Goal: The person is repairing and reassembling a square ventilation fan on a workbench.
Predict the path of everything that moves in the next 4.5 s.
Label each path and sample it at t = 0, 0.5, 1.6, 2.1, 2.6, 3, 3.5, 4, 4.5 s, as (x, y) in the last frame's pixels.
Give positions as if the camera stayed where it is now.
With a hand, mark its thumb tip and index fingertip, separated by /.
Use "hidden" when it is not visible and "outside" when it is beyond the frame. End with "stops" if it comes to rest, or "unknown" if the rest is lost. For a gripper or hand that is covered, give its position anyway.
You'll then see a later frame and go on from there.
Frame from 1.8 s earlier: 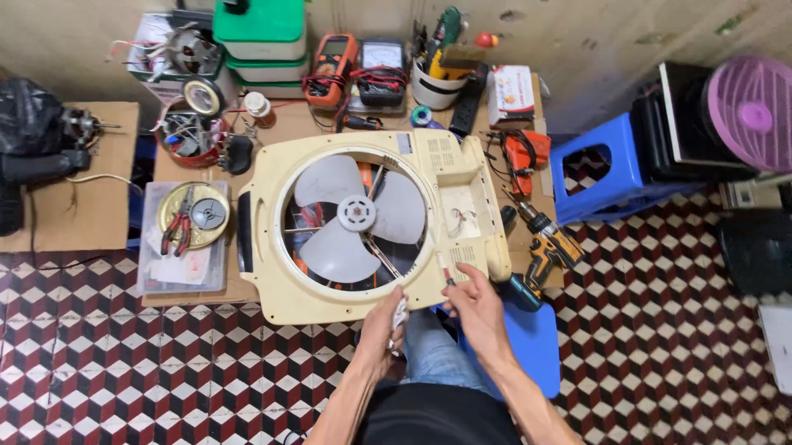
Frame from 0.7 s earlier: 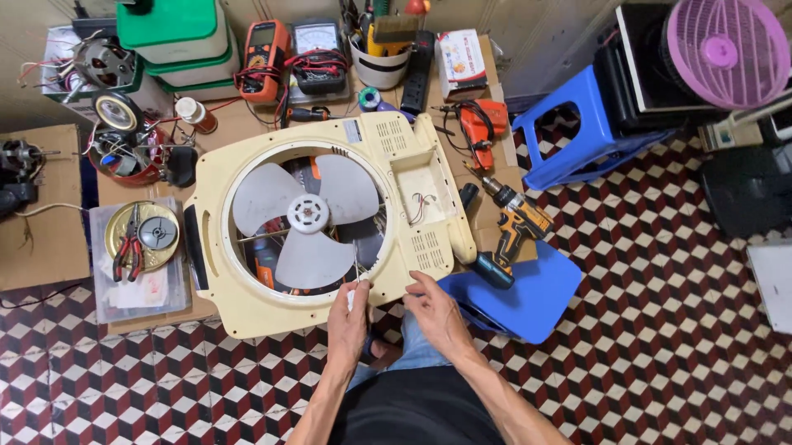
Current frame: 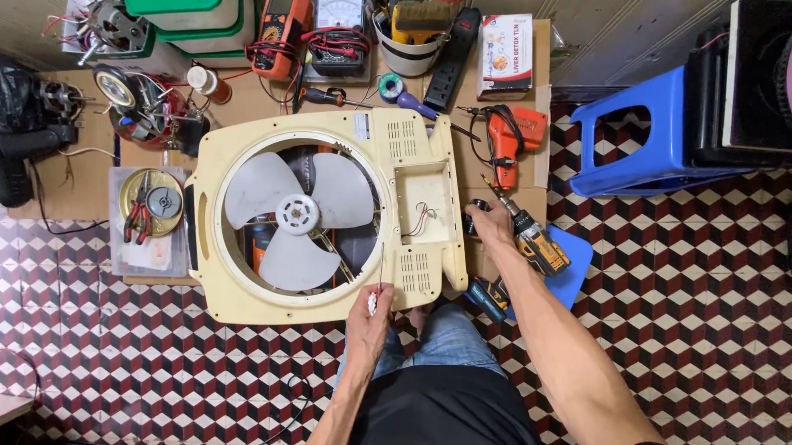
cream square ventilation fan: (322, 216) (322, 216) (322, 216) (322, 216) (329, 222) (317, 218) (344, 209) stops
thin red and black screwdriver: (380, 279) (397, 273) (416, 256) (428, 234) (469, 212) (443, 205) (422, 209) (427, 206) (432, 213)
crumpled white tissue: (371, 302) (387, 289) (404, 266) (423, 246) (465, 222) (437, 215) (416, 222) (421, 218) (425, 223)
black fan part with pink knob: (475, 218) (544, 263) (514, 238) (493, 193) (518, 201) (548, 214) (560, 200) (557, 196) (551, 196)
left hand: (390, 291)/(393, 292) (406, 282)/(406, 285) (426, 261)/(419, 271) (436, 234)/(438, 234) (477, 228)/(450, 205) (452, 215)/(438, 203) (443, 214)/(435, 229) (449, 212)/(443, 217) (452, 218)/(449, 220)
right hand: (468, 207)/(478, 210) (564, 266)/(552, 251) (508, 253)/(532, 226) (500, 203)/(520, 185) (527, 212)/(546, 195) (546, 230)/(556, 208) (548, 214)/(544, 191) stops

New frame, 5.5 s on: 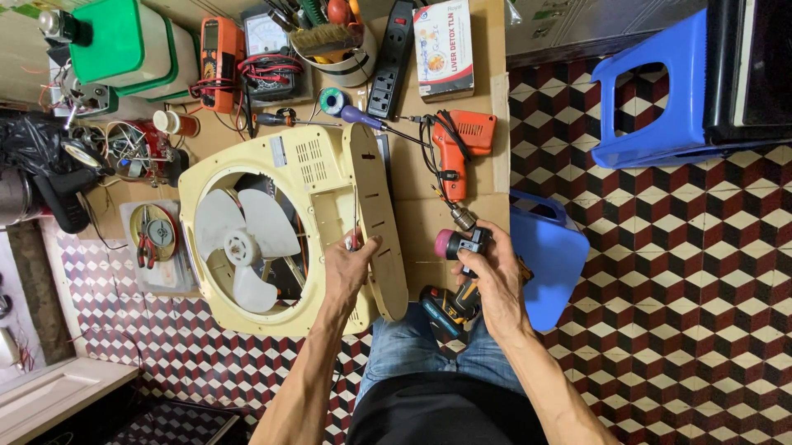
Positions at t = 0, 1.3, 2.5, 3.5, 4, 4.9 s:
cream square ventilation fan: (287, 235) (248, 246) (228, 270) (139, 222) (150, 185) (191, 169)
thin red and black screwdriver: (356, 231) (248, 389) (138, 348) outside outside outside
crumpled white tissue: (349, 242) (255, 395) hidden hidden outside hidden
black fan part with pink knob: (462, 245) (421, 255) hidden (342, 276) stops
left hand: (376, 239)/(370, 226) (255, 370)/(266, 359) (138, 338)/(171, 334) outside outside outside
right hand: (465, 252)/(476, 223) (416, 256)/(433, 226) (400, 285)/(412, 275) (256, 95)/(298, 88) (269, 19)/(313, 41) outside/(365, 7)

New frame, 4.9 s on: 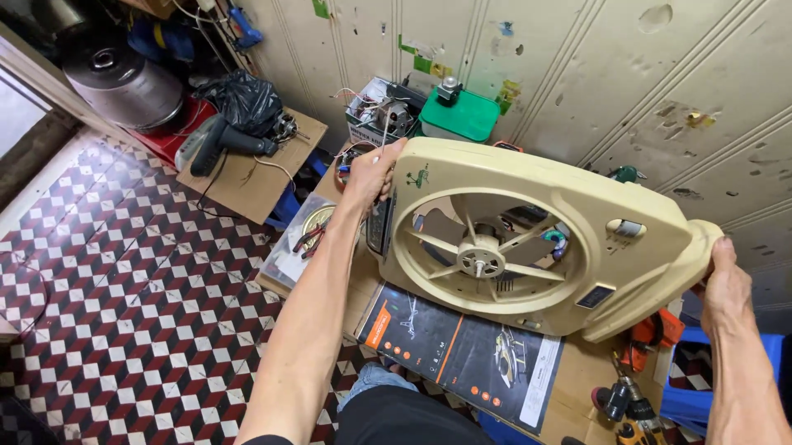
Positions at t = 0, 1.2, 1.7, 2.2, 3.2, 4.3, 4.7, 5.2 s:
cream square ventilation fan: (520, 241) (521, 233) (521, 235) (528, 240) (512, 258) (457, 315) (452, 298) (449, 297)
thin red and black screwdriver: (382, 146) (376, 156) (382, 160) (389, 147) (356, 167) (299, 326) (319, 308) (315, 311)
crumpled white tissue: hidden (369, 165) (376, 176) hidden hidden (304, 370) (320, 351) (319, 352)
left hand: (400, 142)/(402, 164) (398, 149)/(404, 149) (398, 150)/(404, 180) (403, 143)/(407, 165) (368, 167)/(376, 185) (323, 317)/(325, 325) (338, 301)/(340, 304) (341, 304)/(339, 301)
right hand: (725, 240)/(695, 242) (729, 241)/(695, 236) (728, 268)/(687, 258) (721, 316)/(690, 299) (686, 348)/(658, 325) (556, 405)/(539, 396) (548, 376)/(535, 369) (547, 364)/(538, 364)

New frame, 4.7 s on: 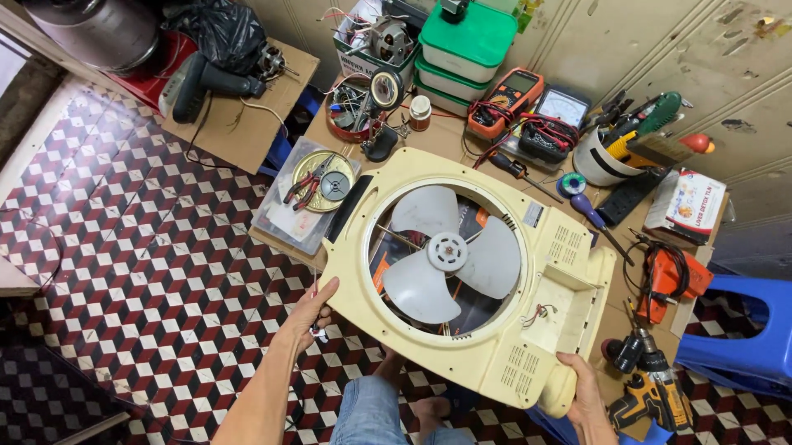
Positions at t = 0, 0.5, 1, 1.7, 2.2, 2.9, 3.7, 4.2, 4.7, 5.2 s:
cream square ventilation fan: (462, 274) (457, 271) (491, 292) stops
thin red and black screwdriver: (316, 287) (312, 290) (404, 317) (570, 366) (576, 366) (602, 376) (569, 399) (581, 405) (585, 406) (596, 420)
crumpled white tissue: (318, 333) (318, 333) (354, 319) (567, 391) (571, 383) (536, 359) (546, 354) (546, 359) stops
left hand: (336, 280)/(339, 282) (339, 283)/(338, 277) (347, 300)/(364, 295) (556, 365)/(564, 353) (574, 395)/(568, 386) (526, 357)/(526, 353) (526, 357)/(530, 342) (529, 361)/(534, 349) (531, 365)/(534, 355) (521, 359)/(530, 350)
right hand: (562, 355)/(548, 346) (563, 345)/(552, 342) (598, 383)/(585, 381) (572, 406)/(563, 384) (573, 394)/(569, 381) (609, 398)/(588, 391) (585, 425)/(562, 402) (598, 418)/(570, 416) (600, 420)/(577, 416) (601, 439)/(599, 415)

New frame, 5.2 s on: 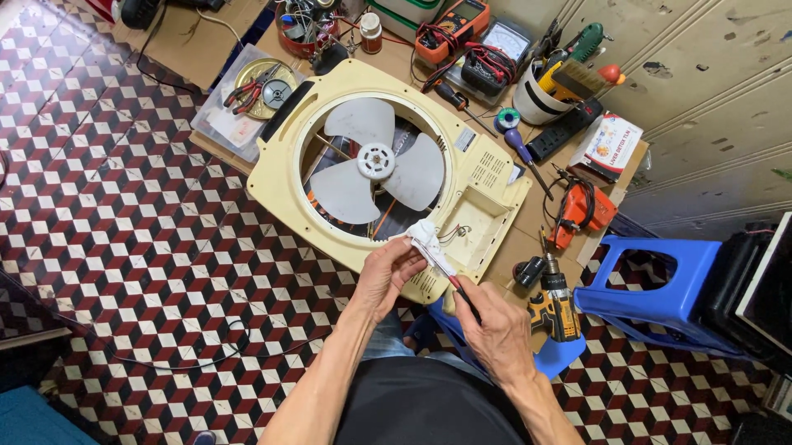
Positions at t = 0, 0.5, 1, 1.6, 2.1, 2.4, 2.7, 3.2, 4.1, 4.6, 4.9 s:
thin red and black screwdriver: (455, 283) (451, 282) (416, 277) (389, 255) (380, 230) (372, 228) (370, 237) (366, 242) (418, 252) (448, 243) (446, 264)
crumpled white tissue: (427, 242) (421, 241) (386, 244) (341, 238) (327, 207) (337, 200) (348, 203) (364, 206) (406, 211) (414, 236) (420, 260)
left hand: (406, 239)/(420, 235) (402, 241)/(412, 237) (363, 247)/(376, 243) (314, 242)/(331, 238) (304, 208)/(318, 206) (312, 202)/(329, 200) (323, 204)/(344, 202) (338, 206)/(356, 202) (386, 205)/(403, 207) (399, 227)/(410, 226) (409, 266)/(416, 254)
right hand: (457, 298)/(459, 279) (453, 296)/(451, 274) (416, 284)/(412, 270) (385, 262)/(379, 246) (381, 236)/(378, 219) (373, 239)/(372, 228) (371, 246)/(372, 228) (366, 252)/(367, 230) (418, 264)/(421, 243) (427, 250)/(427, 242) (425, 260)/(429, 260)

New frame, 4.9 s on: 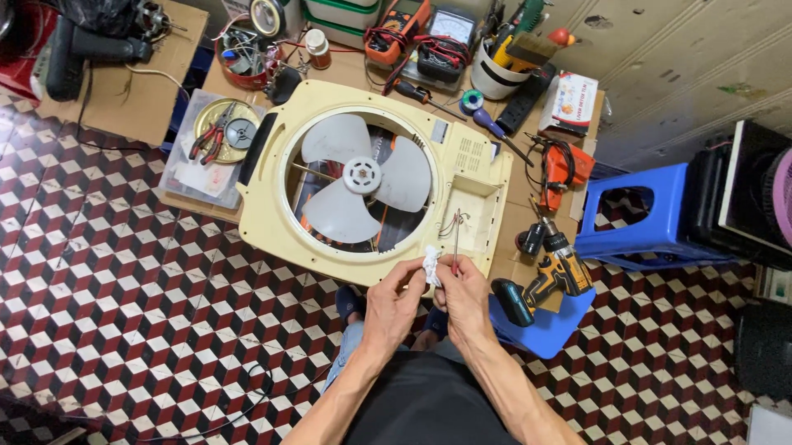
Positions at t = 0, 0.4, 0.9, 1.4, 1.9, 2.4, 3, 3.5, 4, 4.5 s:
thin red and black screwdriver: (455, 263) (475, 281) (521, 294) (528, 276) (492, 249) hidden hidden hidden hidden hidden
crumpled white tissue: (431, 266) (440, 281) (501, 297) (437, 248) (425, 323) hidden hidden hidden hidden hidden
left hand: (423, 275)/(425, 262) (431, 286)/(433, 277) (512, 312)/(512, 292) (440, 251)/(438, 248) (419, 320)/(417, 306) (430, 288)/(430, 288) (419, 281)/(424, 288) (418, 280)/(418, 288) (433, 286)/(418, 284) (435, 287)/(399, 282)
right hand: (435, 265)/(437, 263) (457, 285)/(452, 277) (511, 298)/(505, 298) (527, 284)/(527, 267) (494, 249)/(491, 245) (461, 252)/(463, 250) (444, 250)/(455, 239) (448, 252)/(457, 244) (448, 245)/(447, 238) (451, 239)/(456, 239)

